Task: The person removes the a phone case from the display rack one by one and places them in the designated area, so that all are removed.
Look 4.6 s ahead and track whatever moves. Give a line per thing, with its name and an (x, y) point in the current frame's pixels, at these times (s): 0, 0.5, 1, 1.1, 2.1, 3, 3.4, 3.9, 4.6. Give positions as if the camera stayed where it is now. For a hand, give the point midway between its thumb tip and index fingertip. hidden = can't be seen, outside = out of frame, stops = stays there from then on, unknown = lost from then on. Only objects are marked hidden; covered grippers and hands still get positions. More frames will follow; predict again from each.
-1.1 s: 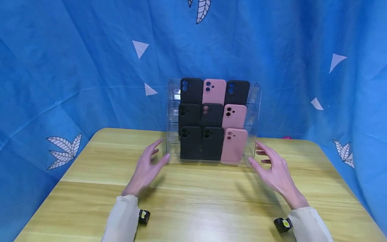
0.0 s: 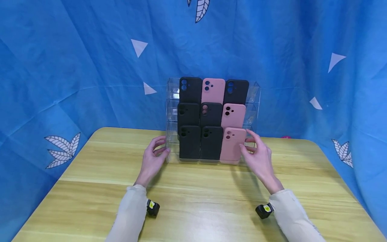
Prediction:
pink phone case: (232, 145) (232, 145) (235, 141) (236, 139) (233, 148) (221, 171) (213, 178) (208, 182) (198, 184)
right hand: (244, 137) (245, 138) (247, 134) (248, 132) (247, 138) (231, 156) (224, 162) (217, 166) (205, 170)

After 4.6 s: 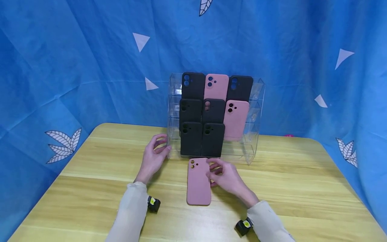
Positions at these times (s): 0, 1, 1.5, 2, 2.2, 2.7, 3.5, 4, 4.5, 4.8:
right hand: (207, 168) (202, 169) (205, 165) (212, 154) (216, 148) (224, 137) (222, 131) (224, 133) (224, 132) (224, 129)

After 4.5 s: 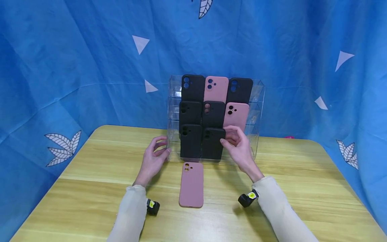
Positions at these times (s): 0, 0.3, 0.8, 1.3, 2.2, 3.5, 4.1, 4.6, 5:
black phone case: (213, 144) (214, 142) (215, 143) (215, 155) (216, 171) (216, 183) stops
right hand: (224, 134) (224, 131) (226, 130) (225, 138) (224, 153) (223, 166) stops

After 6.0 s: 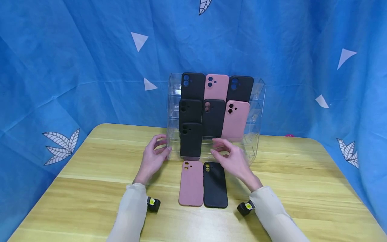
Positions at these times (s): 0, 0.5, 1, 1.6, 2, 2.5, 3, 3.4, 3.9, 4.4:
black phone case: (191, 140) (191, 140) (191, 140) (191, 140) (193, 140) (197, 137) (207, 141) (210, 147) (218, 154) (224, 162)
right hand: (213, 145) (206, 136) (202, 133) (202, 133) (204, 132) (209, 130) (217, 132) (222, 136) (229, 142) (235, 149)

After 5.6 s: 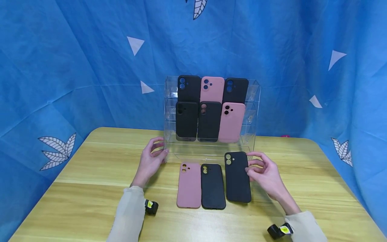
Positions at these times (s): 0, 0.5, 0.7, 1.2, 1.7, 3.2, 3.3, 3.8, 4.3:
black phone case: (238, 177) (238, 181) (237, 182) (236, 184) (236, 186) stops
right hand: (247, 162) (245, 167) (244, 169) (243, 171) (242, 173) (250, 142) (250, 139) (247, 127) (247, 117)

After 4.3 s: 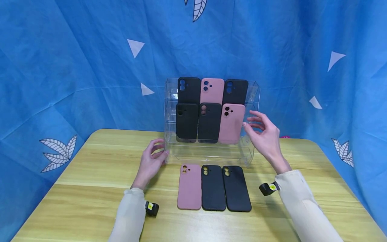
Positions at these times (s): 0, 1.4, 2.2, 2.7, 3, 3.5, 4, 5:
pink phone case: (232, 124) (232, 123) (237, 116) (241, 124) (244, 132) (250, 143) (255, 156) (265, 179)
right hand: (247, 118) (243, 111) (249, 106) (253, 112) (255, 118) (260, 128) (265, 139) (270, 160)

